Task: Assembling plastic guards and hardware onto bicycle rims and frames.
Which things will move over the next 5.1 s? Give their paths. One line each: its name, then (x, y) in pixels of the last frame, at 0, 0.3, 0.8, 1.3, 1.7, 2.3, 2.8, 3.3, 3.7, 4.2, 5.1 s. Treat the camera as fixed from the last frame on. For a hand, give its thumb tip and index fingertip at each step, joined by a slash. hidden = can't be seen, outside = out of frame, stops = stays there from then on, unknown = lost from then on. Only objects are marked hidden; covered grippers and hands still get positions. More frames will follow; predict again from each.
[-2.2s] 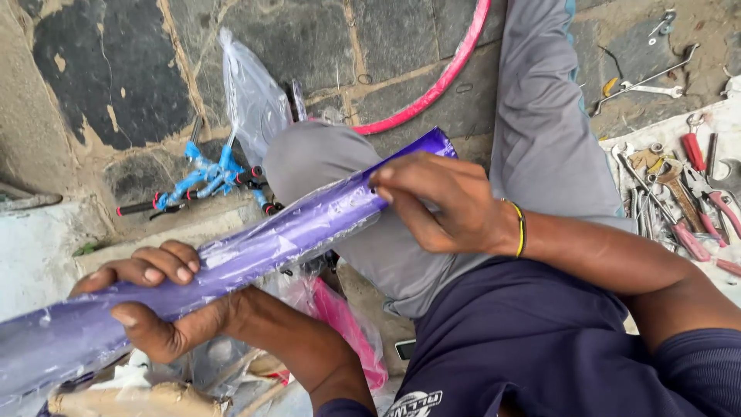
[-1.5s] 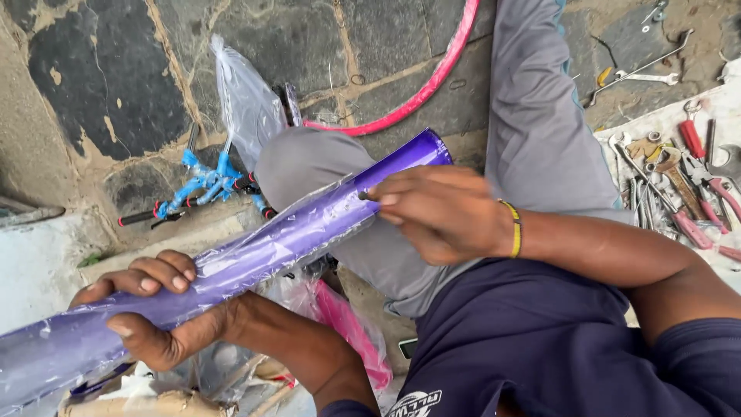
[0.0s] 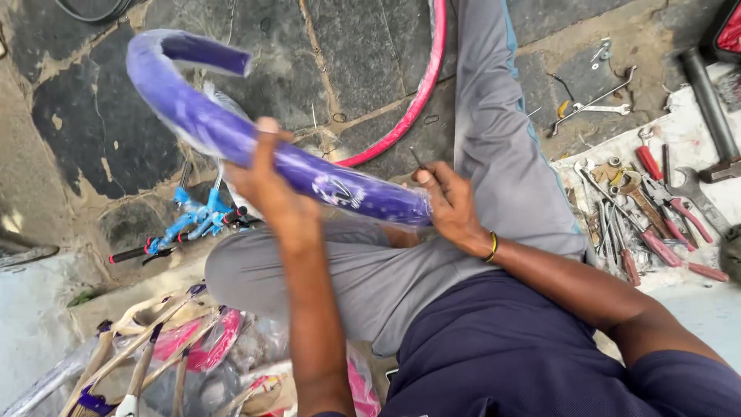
purple plastic-wrapped mudguard: (191, 110) (243, 91) (287, 105) (323, 143) (342, 131) (355, 130) (356, 128) (319, 92) (354, 19) (354, 56) (370, 41)
thin metal nail: (416, 158) (414, 144) (421, 161) (429, 187) (436, 210) (448, 250) (446, 246) hidden hidden hidden hidden
left hand: (270, 125)/(244, 128) (392, 158)/(354, 144) (390, 191)/(385, 179) (443, 244)/(437, 231) (446, 251)/(435, 226) (449, 246)/(442, 233) (448, 247)/(444, 235) (445, 240)/(442, 233) (438, 163)/(433, 149) (420, 196)/(416, 185) (454, 208)/(452, 200)
right hand: (424, 170)/(422, 173) (418, 162)/(415, 169) (428, 178)/(424, 186) (471, 192)/(463, 177) (464, 269)/(460, 248) (461, 271)/(457, 255) (451, 261)/(454, 252) (454, 255)/(456, 241) (618, 105)/(625, 99) (588, 79)/(600, 70) (463, 209)/(459, 200)

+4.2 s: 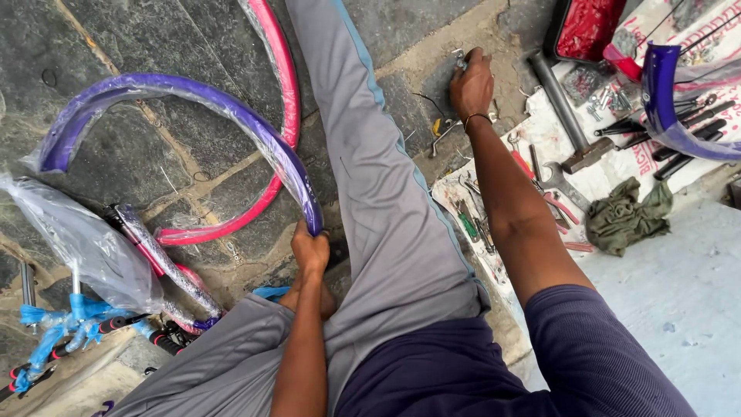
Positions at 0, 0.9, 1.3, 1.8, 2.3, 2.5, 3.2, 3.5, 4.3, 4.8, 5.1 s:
purple plastic-wrapped mudguard: (191, 90) (201, 76) (201, 76) (201, 76) (201, 76) (201, 76) (201, 76) (189, 74) (115, 102) (209, 138) (241, 150)
small silver bolt: hidden (343, 293) (343, 304) (336, 296) (331, 287) (341, 285) (446, 214) (462, 193) hidden hidden (257, 353)
left hand: (322, 231)/(315, 219) (340, 303)/(334, 297) (335, 301)/(338, 291) (316, 295)/(326, 284) (317, 279)/(322, 277) (328, 274)/(328, 266) (406, 222)/(398, 213) (299, 200)/(294, 200) (291, 272)/(266, 250) (304, 328)/(283, 303) (298, 325)/(286, 299)
right hand: (460, 67)/(470, 57) (351, 297)/(346, 282) (348, 317)/(345, 298) (338, 307)/(337, 298) (338, 299)/(334, 288) (348, 297)/(344, 284) (444, 222)/(448, 211) (458, 206)/(463, 194) (374, 278)/(367, 264) (287, 374)/(256, 353) (281, 369)/(257, 363)

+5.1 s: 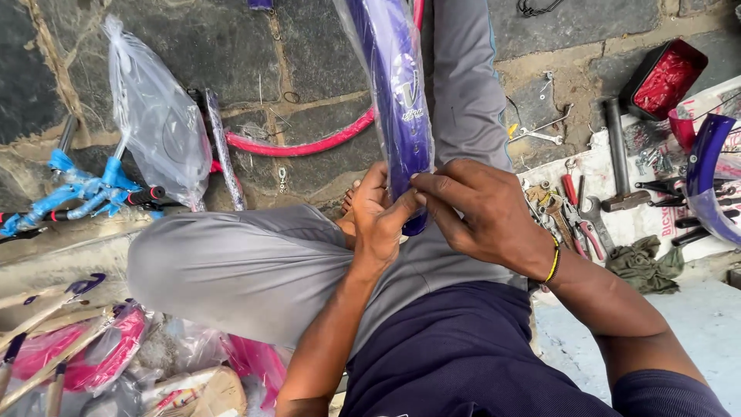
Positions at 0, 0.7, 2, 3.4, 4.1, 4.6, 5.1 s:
purple plastic-wrapped mudguard: (388, 52) (371, 60) (371, 75) outside outside outside (346, 1)
small silver bolt: (413, 178) hidden (396, 184) hidden hidden hidden hidden
left hand: (418, 193)/(408, 172) (414, 189)/(407, 173) (401, 197)/(389, 166) (395, 199)/(387, 188) (405, 219)/(402, 203) (392, 231)/(391, 224) (395, 235)/(394, 229)
right hand: (423, 203)/(415, 183) (549, 200)/(550, 193) (388, 171)/(408, 114) (298, 31)/outside (555, 68)/(562, 68) (533, 38)/(543, 21) (548, 37)/(550, 17)

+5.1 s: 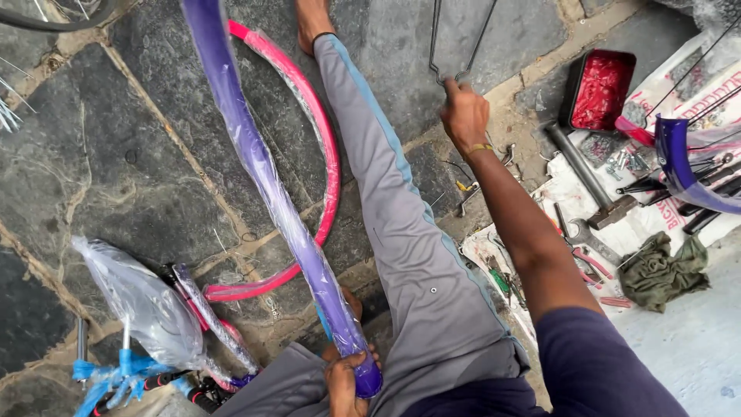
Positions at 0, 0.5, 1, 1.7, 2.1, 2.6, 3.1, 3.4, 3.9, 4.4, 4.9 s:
purple plastic-wrapped mudguard: (245, 139) (260, 146) (254, 168) (434, 231) (439, 236) (421, 237) (417, 246) (421, 259) (420, 271) (430, 284) (434, 283)
small silver bolt: hidden hidden hidden hidden (416, 361) (414, 366) (416, 377) (417, 385) hidden hidden hidden
black U-shaped wire mudguard stay: (459, 37) (457, 145) (438, 129) outside outside outside outside outside outside (384, 387) (374, 401)
left hand: (362, 354)/(363, 342) (354, 354)/(350, 342) (357, 377)/(350, 355) (423, 395)/(420, 376) (422, 386)/(420, 356) (425, 375)/(427, 364) (428, 381)/(428, 370) (437, 396)/(421, 392) (422, 400)/(414, 401) outside/(417, 405) (417, 409)/(415, 397)
right hand: (452, 101)/(446, 82) (461, 187)/(503, 147) (429, 169)/(469, 121) outside (458, 406)/(443, 396) (455, 409)/(442, 376) outside outside outside (422, 387)/(443, 322) (411, 390)/(442, 330)

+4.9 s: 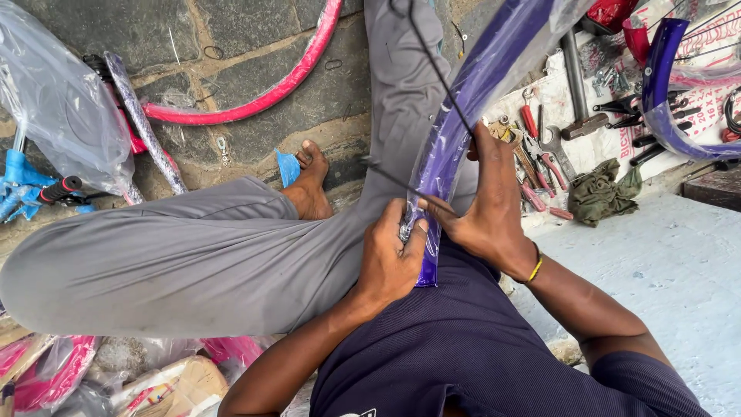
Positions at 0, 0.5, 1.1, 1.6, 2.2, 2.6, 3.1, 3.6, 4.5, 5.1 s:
purple plastic-wrapped mudguard: (480, 75) (477, 76) (443, 55) (458, 62) (483, 59) (467, 64) (446, 47) (406, 32) (451, 55) (456, 57)
small silver bolt: hidden hidden hidden hidden hidden (405, 206) (407, 204) (389, 198) hidden hidden
black U-shaped wire mudguard stay: (431, 133) (428, 145) (624, 246) (588, 288) (606, 217) (606, 254) (574, 232) (559, 248) (578, 242) (574, 203)
left hand: (423, 219)/(421, 210) (418, 220)/(416, 222) (413, 220)/(405, 220) (410, 231)/(408, 218) (420, 219)/(417, 212) (418, 217)/(412, 211) (414, 213)/(412, 209) (396, 207)/(398, 200) (426, 198)/(421, 194) (441, 213)/(426, 193)
right hand: (418, 203)/(484, 119) (415, 202)/(482, 122) (620, 267)/(672, 216) (484, 274)/(510, 223) (510, 231)/(526, 181) (482, 245)/(491, 200) (460, 271)/(508, 183) (442, 119)/(440, 107) (430, 194)/(421, 185) (427, 196)/(426, 189)

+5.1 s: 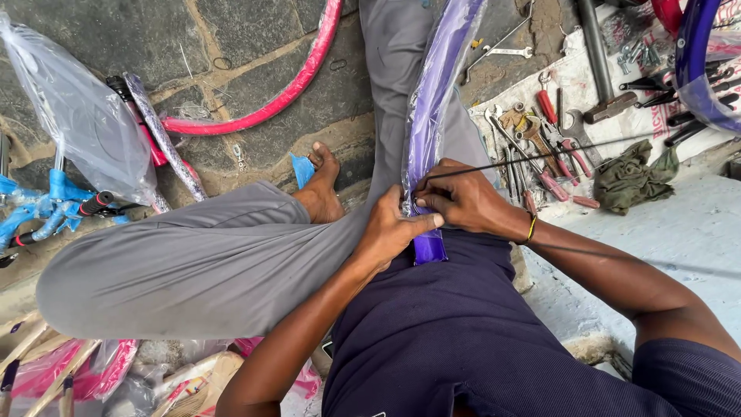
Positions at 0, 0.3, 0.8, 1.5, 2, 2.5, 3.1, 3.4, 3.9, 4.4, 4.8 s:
purple plastic-wrapped mudguard: (442, 64) (443, 61) (440, 61) (438, 57) (440, 44) (435, 60) (443, 58) (449, 75) (451, 67) stops
black U-shaped wire mudguard stay: (573, 203) (578, 214) (576, 231) (586, 240) (586, 240) (574, 221) (575, 273) (543, 221) (559, 226) (569, 275) (566, 253)
left hand: (438, 219)/(424, 200) (438, 224)/(426, 196) (435, 222)/(427, 201) (435, 221)/(427, 202) (433, 222)/(427, 202) (434, 218)/(425, 200) (435, 224)/(424, 208) (441, 223)/(425, 215) (421, 205)/(415, 211) stops
right hand: (424, 203)/(422, 196) (425, 204)/(420, 195) (421, 201)/(418, 192) (421, 121)/(420, 99) (436, 85)/(440, 70) (436, 152)/(438, 149) (457, 163)/(448, 161) (470, 128)/(457, 132) (463, 142)/(448, 146) (432, 200)/(428, 192) (428, 209)/(424, 199)

